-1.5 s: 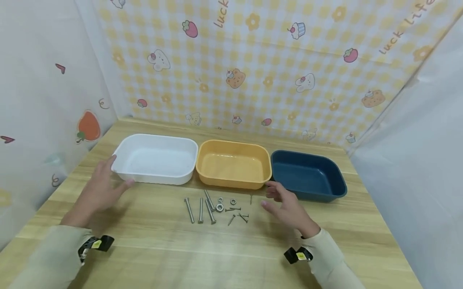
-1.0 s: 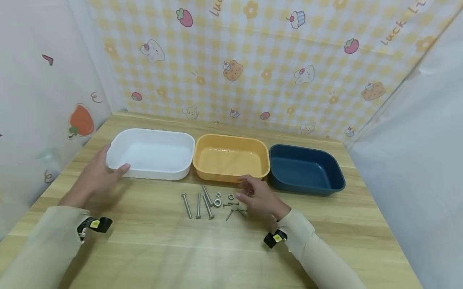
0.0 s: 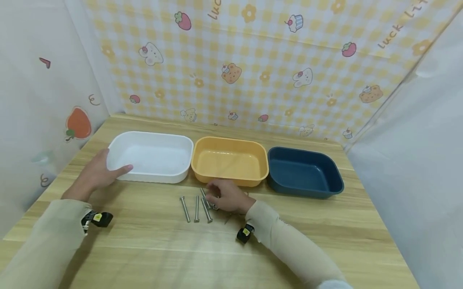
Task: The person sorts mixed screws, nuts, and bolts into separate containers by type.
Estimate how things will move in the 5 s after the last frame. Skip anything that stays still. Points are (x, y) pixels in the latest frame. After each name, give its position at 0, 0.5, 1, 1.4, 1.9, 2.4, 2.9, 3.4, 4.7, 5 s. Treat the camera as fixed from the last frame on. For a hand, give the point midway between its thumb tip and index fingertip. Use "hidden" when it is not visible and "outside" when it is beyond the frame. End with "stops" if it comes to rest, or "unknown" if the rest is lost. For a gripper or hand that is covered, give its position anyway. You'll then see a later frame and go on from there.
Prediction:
long silver bolt: (205, 198) (206, 198) (204, 196) (203, 195) (202, 192) (197, 193) (190, 185) (188, 177) (174, 163) (173, 161)
right hand: (203, 195) (198, 197) (199, 196) (199, 196) (197, 194) (188, 190) (182, 180) (180, 170) (168, 160) (167, 157)

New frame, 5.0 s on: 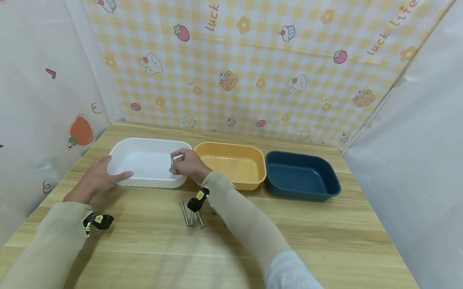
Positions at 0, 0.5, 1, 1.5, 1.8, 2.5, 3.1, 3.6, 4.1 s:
long silver bolt: (172, 164) (169, 161) (166, 163) hidden hidden hidden (132, 165) stops
right hand: (166, 162) (161, 161) (159, 163) (159, 168) (165, 169) (162, 172) (157, 162) (162, 156) (177, 161)

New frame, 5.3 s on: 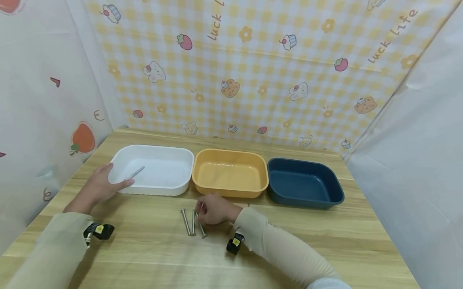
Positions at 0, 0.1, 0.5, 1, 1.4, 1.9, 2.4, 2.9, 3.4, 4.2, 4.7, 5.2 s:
long silver bolt: (200, 225) (200, 225) (199, 223) (201, 221) (199, 216) (195, 210) (190, 202) (183, 193) (178, 187) (174, 175) (172, 171) (170, 172)
right hand: (193, 220) (193, 222) (193, 222) (193, 219) (192, 215) (186, 207) (181, 199) (174, 190) (168, 184) (165, 172) stops

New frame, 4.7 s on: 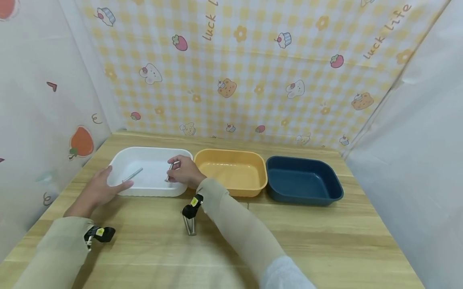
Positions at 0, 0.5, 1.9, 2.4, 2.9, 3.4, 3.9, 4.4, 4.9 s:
long silver bolt: (169, 172) (168, 173) (165, 178) stops
right hand: (162, 170) (161, 170) (160, 182) (156, 175) (159, 168) (167, 179) (171, 203) (183, 214) (187, 221)

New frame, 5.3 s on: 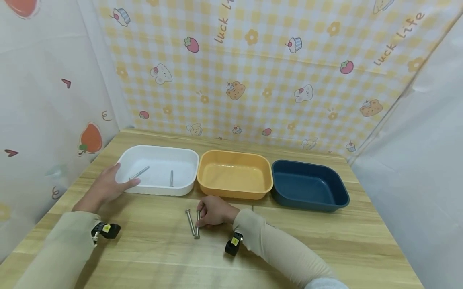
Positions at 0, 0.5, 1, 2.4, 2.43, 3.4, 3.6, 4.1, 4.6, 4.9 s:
long silver bolt: (198, 225) (197, 227) (198, 228) (195, 220) (194, 219) (187, 201) (186, 195) (185, 185) (183, 179) (183, 173)
right hand: (194, 221) (191, 220) (191, 221) (190, 213) (189, 213) (184, 192) (183, 188) (182, 178) (177, 175) (177, 171)

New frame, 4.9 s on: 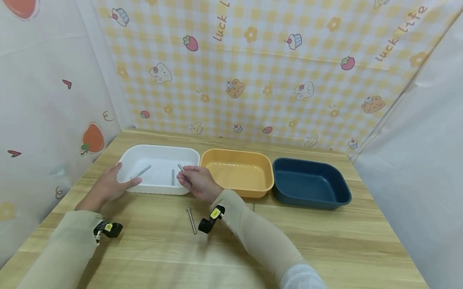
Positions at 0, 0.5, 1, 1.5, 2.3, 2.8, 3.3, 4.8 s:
right hand: (177, 170) (175, 167) (173, 164) (172, 160) (174, 160) (172, 159) (176, 157) (173, 174)

